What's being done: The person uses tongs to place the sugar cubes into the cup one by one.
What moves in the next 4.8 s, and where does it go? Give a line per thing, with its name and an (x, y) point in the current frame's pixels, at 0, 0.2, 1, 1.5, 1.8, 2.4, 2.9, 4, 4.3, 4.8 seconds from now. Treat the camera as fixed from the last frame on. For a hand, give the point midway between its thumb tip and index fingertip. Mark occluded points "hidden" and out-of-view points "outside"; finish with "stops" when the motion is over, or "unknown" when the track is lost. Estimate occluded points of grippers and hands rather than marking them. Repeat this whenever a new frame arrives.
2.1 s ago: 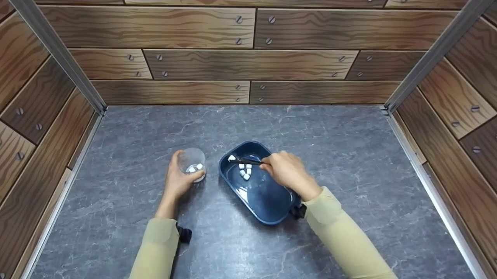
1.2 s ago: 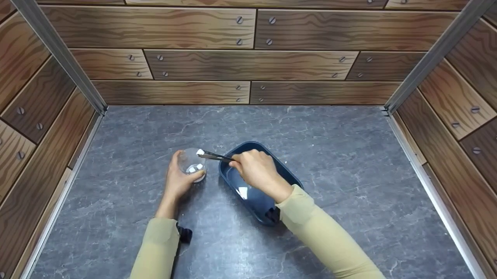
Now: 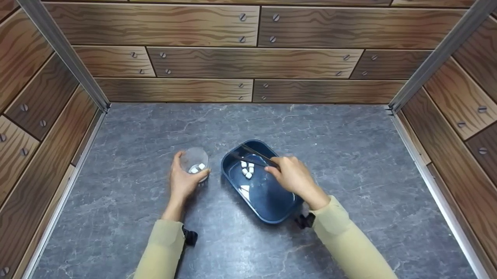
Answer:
black tongs: (260, 159) (262, 163) (267, 174) stops
left hand: (206, 163) (206, 164) (212, 171) stops
right hand: (274, 167) (278, 170) (282, 180) (283, 183) (283, 183) (282, 183) (279, 182) (280, 185) stops

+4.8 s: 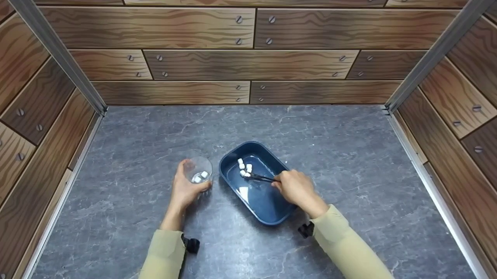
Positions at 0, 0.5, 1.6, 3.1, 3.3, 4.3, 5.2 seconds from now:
black tongs: (266, 178) (265, 177) (251, 168) (249, 159) (253, 160) (260, 174) (259, 177)
white sugar cube: (247, 175) (246, 172) (230, 160) hidden hidden hidden hidden
right hand: (279, 187) (280, 186) (268, 179) (263, 169) (268, 168) (275, 180) (273, 184)

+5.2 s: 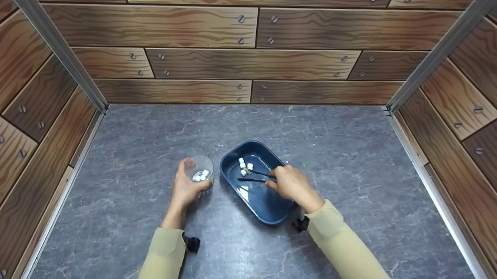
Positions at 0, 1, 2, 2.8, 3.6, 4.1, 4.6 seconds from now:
black tongs: (259, 177) (260, 178) (259, 178) (258, 178) (262, 173) (250, 166) (231, 166)
white sugar cube: (243, 172) (243, 172) (242, 174) (241, 174) (246, 167) (232, 159) (212, 160)
right hand: (273, 184) (275, 188) (276, 186) (273, 187) (278, 183) (266, 179) (250, 180)

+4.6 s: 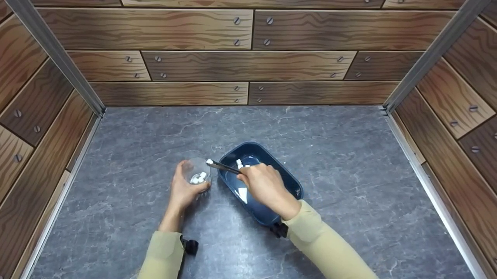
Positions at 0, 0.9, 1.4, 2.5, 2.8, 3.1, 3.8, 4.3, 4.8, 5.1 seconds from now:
black tongs: (228, 168) (242, 161) (257, 162) (262, 171) (262, 172) (261, 171) (264, 173) stops
right hand: (247, 181) (259, 175) (274, 175) (278, 182) (277, 183) (277, 183) (281, 183) stops

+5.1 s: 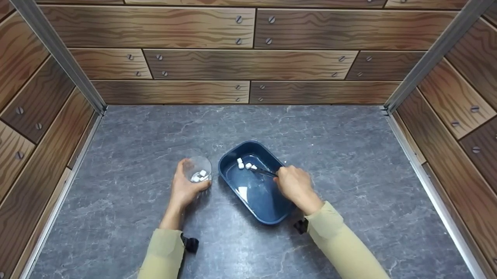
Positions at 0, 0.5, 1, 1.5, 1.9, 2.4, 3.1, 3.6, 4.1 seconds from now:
black tongs: (267, 172) (267, 170) (260, 167) (242, 166) (226, 169) (224, 166) (248, 162) (261, 166) (263, 169)
white sugar cube: (254, 167) (251, 163) (243, 159) (224, 158) (207, 162) (196, 173) hidden hidden hidden
right hand: (283, 182) (281, 181) (275, 178) (260, 180) (245, 182) (243, 178) (264, 171) (277, 176) (279, 181)

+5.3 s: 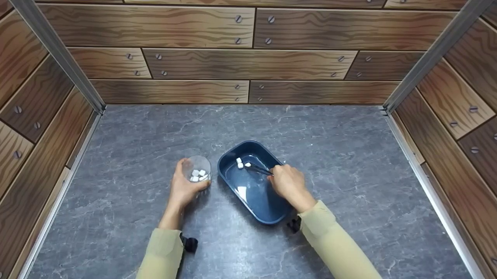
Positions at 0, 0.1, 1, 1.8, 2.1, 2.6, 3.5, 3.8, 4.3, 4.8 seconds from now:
black tongs: (262, 170) (262, 170) (263, 170) (266, 166) (266, 164) (247, 164) (225, 167) (238, 164) (249, 159) (255, 161)
white sugar cube: (248, 164) (248, 164) (249, 164) (251, 159) (249, 157) (229, 157) hidden hidden hidden hidden
right hand: (278, 180) (278, 180) (279, 180) (280, 176) (279, 175) (263, 177) (243, 176) (254, 173) (265, 169) (271, 171)

